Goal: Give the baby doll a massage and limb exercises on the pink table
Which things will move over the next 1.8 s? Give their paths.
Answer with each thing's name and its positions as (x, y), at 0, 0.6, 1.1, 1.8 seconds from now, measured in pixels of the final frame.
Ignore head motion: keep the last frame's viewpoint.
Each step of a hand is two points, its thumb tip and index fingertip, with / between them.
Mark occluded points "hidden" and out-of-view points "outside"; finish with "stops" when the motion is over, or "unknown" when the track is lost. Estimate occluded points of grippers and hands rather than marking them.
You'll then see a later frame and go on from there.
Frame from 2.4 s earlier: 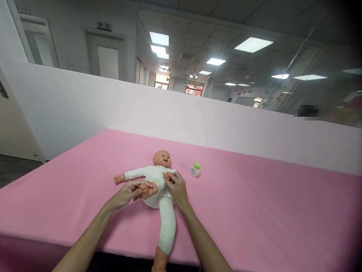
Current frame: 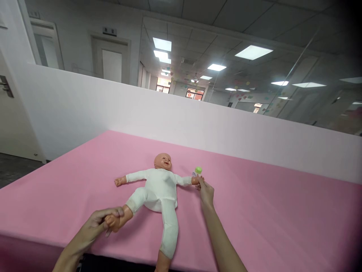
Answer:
left hand: (110, 220)/(119, 218) (150, 191)/(156, 191) (105, 234)/(113, 228) (155, 192)/(160, 193)
right hand: (197, 175)/(196, 181) (170, 169)/(171, 178) (197, 182)/(196, 189) (168, 170)/(171, 180)

